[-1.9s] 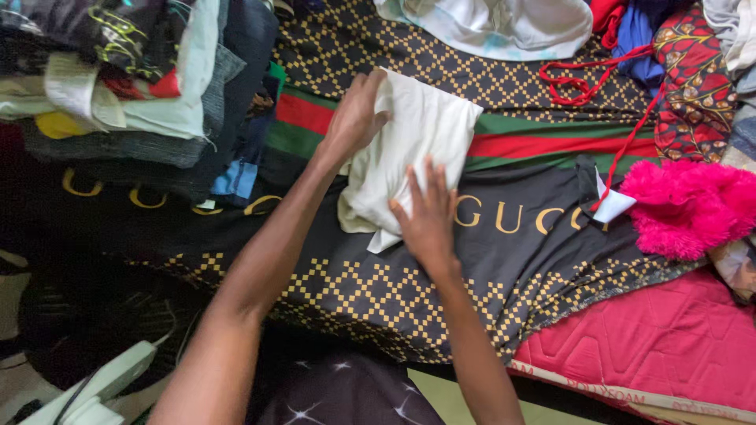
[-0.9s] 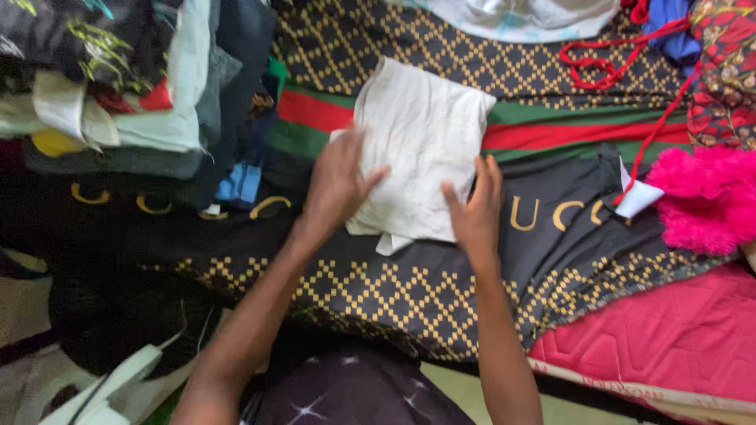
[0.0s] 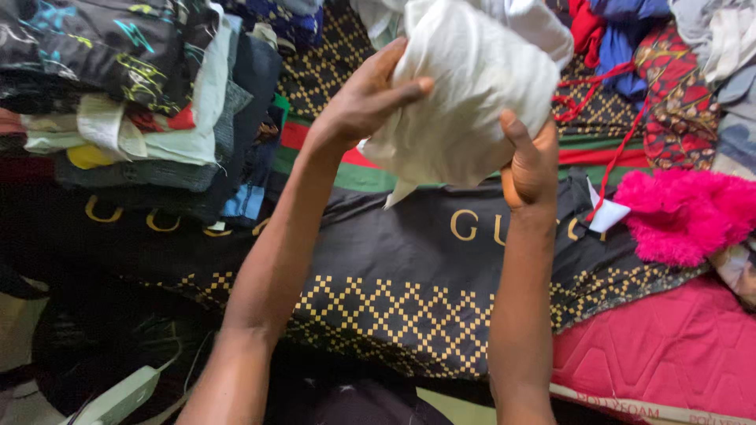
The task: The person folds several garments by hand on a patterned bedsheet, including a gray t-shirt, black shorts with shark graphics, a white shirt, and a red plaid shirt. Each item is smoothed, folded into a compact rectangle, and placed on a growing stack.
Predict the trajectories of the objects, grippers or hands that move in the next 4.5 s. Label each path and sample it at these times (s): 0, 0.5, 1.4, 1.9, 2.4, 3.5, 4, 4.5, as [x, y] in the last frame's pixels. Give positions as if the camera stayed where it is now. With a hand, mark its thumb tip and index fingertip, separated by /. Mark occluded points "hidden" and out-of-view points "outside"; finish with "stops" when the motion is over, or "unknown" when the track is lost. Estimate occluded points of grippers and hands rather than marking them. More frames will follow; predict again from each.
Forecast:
white folded shirt: [463, 97] [422, 200] [423, 189] [411, 196] [419, 210] [304, 199] [22, 122] outside
left hand: [422, 91]/[424, 60] [387, 236]/[378, 208] [422, 208]/[423, 169] [373, 228]/[346, 199] [355, 222]/[371, 217] [304, 184]/[312, 158] [50, 79]/[75, 17] outside
right hand: [503, 121]/[509, 93] [432, 254]/[449, 226] [414, 224]/[438, 188] [456, 202]/[484, 187] [464, 228]/[456, 209] [372, 190]/[369, 153] [216, 36]/[197, 8] outside

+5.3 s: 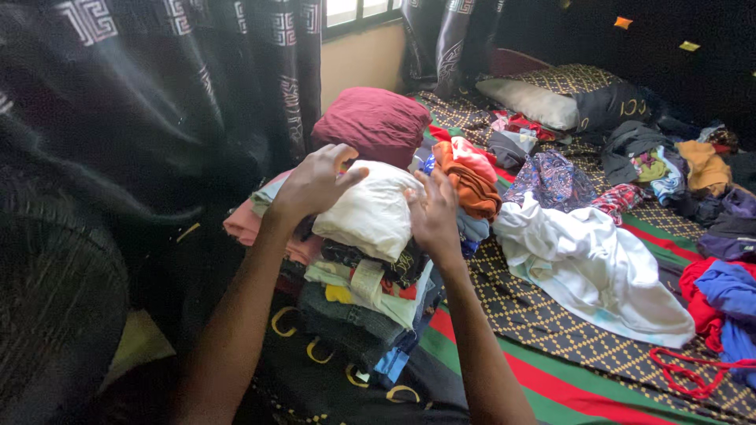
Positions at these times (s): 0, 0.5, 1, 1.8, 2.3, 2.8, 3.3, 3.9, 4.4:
white folded shirt: [370, 207] [373, 211] [338, 181] stops
blue garment: [732, 307] [732, 307] [732, 307] [732, 307] [732, 307] [737, 312] outside stops
white sweatshirt with pale blue marks: [591, 262] [591, 262] [591, 262] [591, 262] [591, 262] [591, 262] [591, 262] [587, 250] [704, 297]
left hand: [370, 172]/[359, 152] [389, 214]/[387, 178] [486, 285]/[496, 230] [579, 378]/[576, 355] [607, 368]/[598, 355] [611, 369]/[602, 357] [609, 369]/[601, 359] [600, 371]/[590, 359] [600, 368]/[587, 361]
right hand: [407, 188]/[416, 168] [377, 218]/[382, 187] [503, 274]/[511, 230] [611, 391]/[631, 388] [636, 356]/[668, 363] [702, 340]/[712, 335] [747, 355]/outside [599, 294]/[637, 279] [749, 315]/outside

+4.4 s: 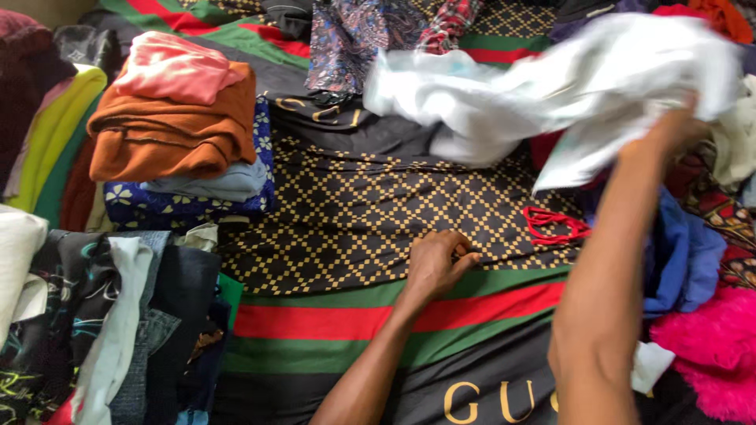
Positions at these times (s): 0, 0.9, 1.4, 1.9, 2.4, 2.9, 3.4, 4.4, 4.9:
red plaid shirt: [449, 26] [477, 44] [506, 304] [520, 365] [585, 414] [388, 373] [431, 352] [497, 172] [397, 349]
white sweatshirt with pale blue marks: [579, 92] [626, 130] stops
left hand: [477, 257]/[464, 252] [467, 230]/[459, 221] [462, 242]/[457, 206] [427, 299]/[445, 281] [414, 406]/[406, 318] [440, 400]/[467, 345] [401, 322]/[358, 233] unknown
right hand: [637, 79]/[658, 87] [491, 107]/[489, 93] [602, 411]/[587, 319] outside outside [445, 348]/[459, 314] [644, 362]/[601, 292] outside [590, 415]/[583, 391]

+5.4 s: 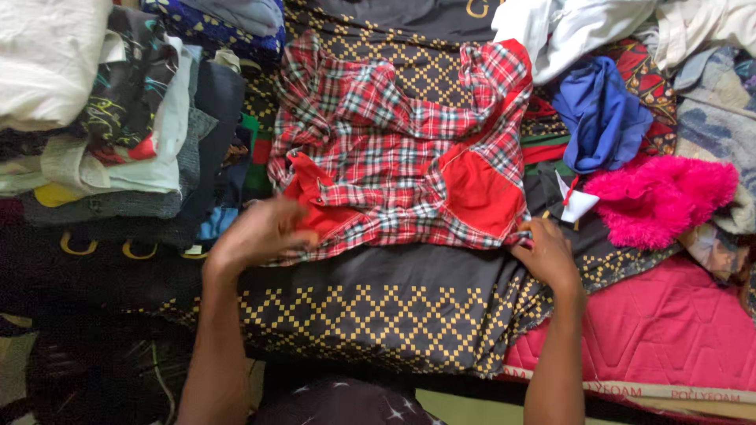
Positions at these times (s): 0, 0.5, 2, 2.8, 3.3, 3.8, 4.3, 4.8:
red plaid shirt: [399, 159] [403, 153] [399, 172] [398, 182] [399, 190] [401, 183] [400, 178] [395, 172]
left hand: [313, 242]/[301, 222] [305, 190]/[302, 179] [348, 124]/[333, 92] [400, 101]/[408, 87] [410, 69]/[415, 69] [412, 66]/[421, 55] [344, 69]/[336, 65] [360, 53]/[353, 31]
right hand: [515, 244]/[524, 223] [538, 245]/[527, 215] [433, 177]/[448, 156] [392, 142]/[418, 118] [400, 143]/[420, 123] [406, 143]/[427, 122] [400, 147]/[411, 131] [397, 141]/[409, 128]

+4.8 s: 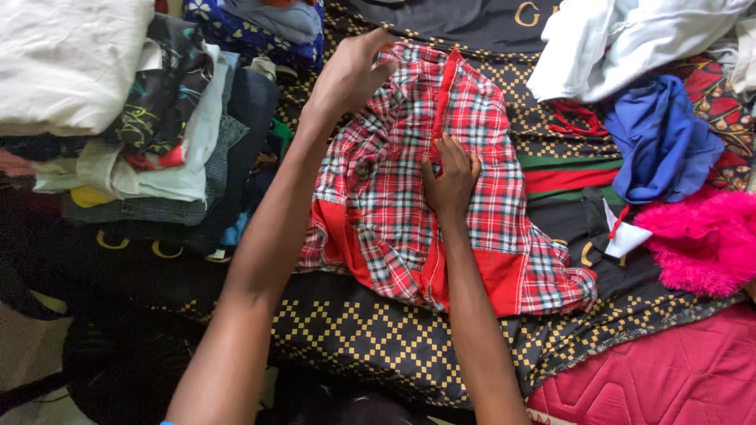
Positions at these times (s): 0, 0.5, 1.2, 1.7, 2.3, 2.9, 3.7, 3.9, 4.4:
left hand: [389, 66]/[383, 42] [346, 65]/[344, 57] [388, 82]/[392, 87] [353, 8]/[360, 6] [382, 109]/[378, 88] [301, 232]/[291, 204] [260, 242]/[250, 219] [261, 255]/[249, 231] [281, 259]/[263, 258]
right hand: [424, 155]/[438, 141] [420, 154]/[434, 137] [421, 158]/[436, 140] [423, 160]/[437, 143] [422, 160]/[436, 142] [334, 253]/[350, 219] [341, 263]/[354, 219] [364, 220]/[383, 185] [378, 84]/[394, 57]

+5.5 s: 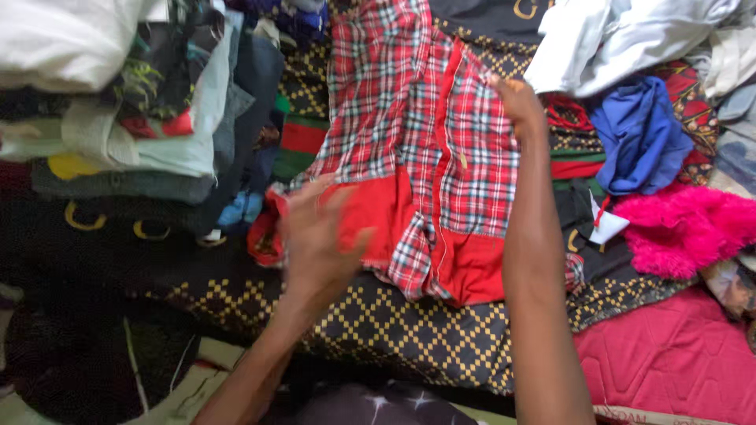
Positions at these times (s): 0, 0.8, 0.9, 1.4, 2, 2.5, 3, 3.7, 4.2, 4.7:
red plaid shirt: [419, 165] [429, 168] [428, 169] [427, 168] [427, 160] [431, 160] [438, 166] [444, 160] stops
left hand: [364, 237]/[346, 198] [450, 230]/[449, 204] [451, 228]/[450, 204] [451, 227]/[453, 203] [451, 224]/[450, 201] [277, 253]/[243, 238] [303, 226]/[295, 217] [298, 210]/[311, 178] [337, 178]/[338, 149] [351, 161]/[349, 141]
right hand: [493, 83]/[491, 91] [536, 35]/[542, 41] [519, 59]/[523, 60] [517, 73]/[532, 57] [440, 174]/[449, 139] [413, 206]/[421, 171] [345, 256]/[352, 197] [372, 212]/[363, 202] [375, 196]/[383, 173] [369, 219]/[365, 223]

